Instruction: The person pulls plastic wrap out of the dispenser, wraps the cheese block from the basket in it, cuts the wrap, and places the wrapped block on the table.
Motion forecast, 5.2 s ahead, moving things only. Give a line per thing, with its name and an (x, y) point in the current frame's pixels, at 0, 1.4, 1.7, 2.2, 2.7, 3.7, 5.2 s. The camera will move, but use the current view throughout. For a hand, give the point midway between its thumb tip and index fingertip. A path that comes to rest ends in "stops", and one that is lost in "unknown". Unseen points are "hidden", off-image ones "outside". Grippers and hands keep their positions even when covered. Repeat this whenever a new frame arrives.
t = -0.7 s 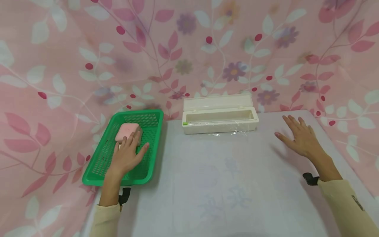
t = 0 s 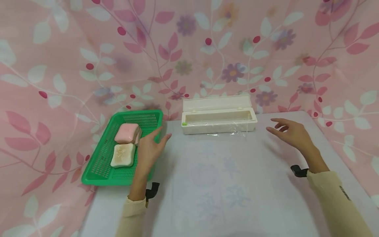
clear plastic wrap sheet: (219, 130) (219, 131) (219, 131) (219, 129) (219, 128) (221, 109) (222, 102)
left hand: (164, 131) (190, 134) (192, 137) (192, 136) (191, 135) (189, 104) (187, 87)
right hand: (270, 126) (248, 130) (247, 131) (248, 133) (250, 130) (252, 103) (260, 85)

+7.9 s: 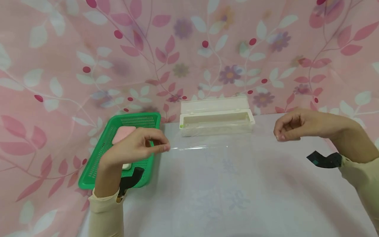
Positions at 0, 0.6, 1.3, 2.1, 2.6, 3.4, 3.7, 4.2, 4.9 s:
clear plastic wrap sheet: (220, 137) (220, 161) (220, 167) stops
left hand: (167, 152) (176, 196) (181, 204) (183, 204) (163, 169) (129, 150) (129, 153) (131, 152) (115, 156)
right hand: (282, 139) (273, 189) (263, 200) stops

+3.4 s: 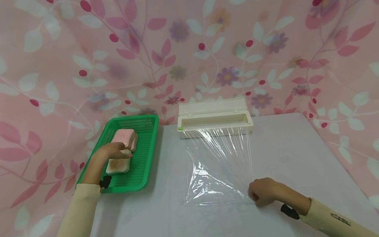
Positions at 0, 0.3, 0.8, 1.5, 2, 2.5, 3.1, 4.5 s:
white cheese block with a browned face: (119, 163) (119, 163) (120, 163) (116, 166) (118, 165) (128, 146) (161, 136) (214, 160)
left hand: (126, 153) (126, 156) (128, 154) (112, 159) (117, 161) (123, 144) (158, 142) (218, 167)

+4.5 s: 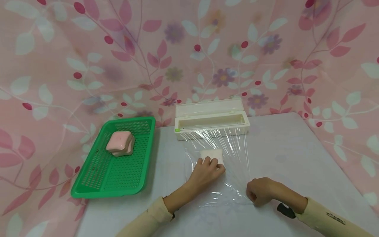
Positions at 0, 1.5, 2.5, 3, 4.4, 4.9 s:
clear plastic wrap sheet: (217, 167) (216, 167) (217, 167) (217, 166) (214, 156) (214, 154)
left hand: (216, 168) (200, 188) (183, 204) (183, 205) (181, 171) (176, 163)
right hand: (257, 203) (256, 202) (257, 203) (259, 203) (250, 177) (249, 158)

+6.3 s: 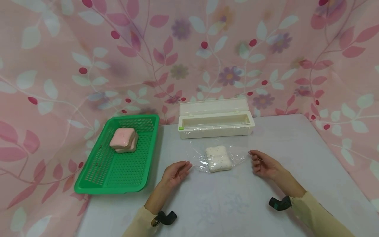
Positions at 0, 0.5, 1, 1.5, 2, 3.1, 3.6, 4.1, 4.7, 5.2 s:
clear plastic wrap sheet: (219, 153) (218, 154) (217, 154) (217, 154) (217, 153) (217, 148) (216, 143) (214, 139) stops
white cheese block with a browned face: (219, 159) (219, 159) (219, 159) (218, 158) (218, 158) (216, 152) (215, 144) (214, 140) stops
left hand: (185, 162) (185, 164) (192, 161) (207, 164) (212, 170) (208, 154) (205, 142) (203, 136) (202, 134) (189, 130)
right hand: (251, 153) (248, 154) (242, 155) (229, 163) (226, 163) (224, 154) (223, 141) (222, 135) stops

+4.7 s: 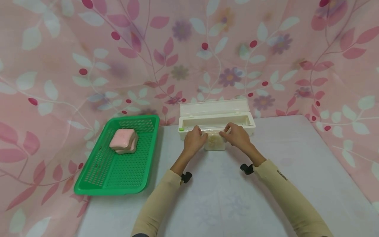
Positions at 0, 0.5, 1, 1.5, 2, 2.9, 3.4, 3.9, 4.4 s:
clear plastic wrap sheet: (215, 140) (214, 142) (214, 140) (212, 139) (202, 140) stops
left hand: (202, 135) (189, 131) (182, 129) stops
right hand: (222, 133) (222, 134) (222, 134) (222, 133) (223, 131) (182, 125) (178, 130) stops

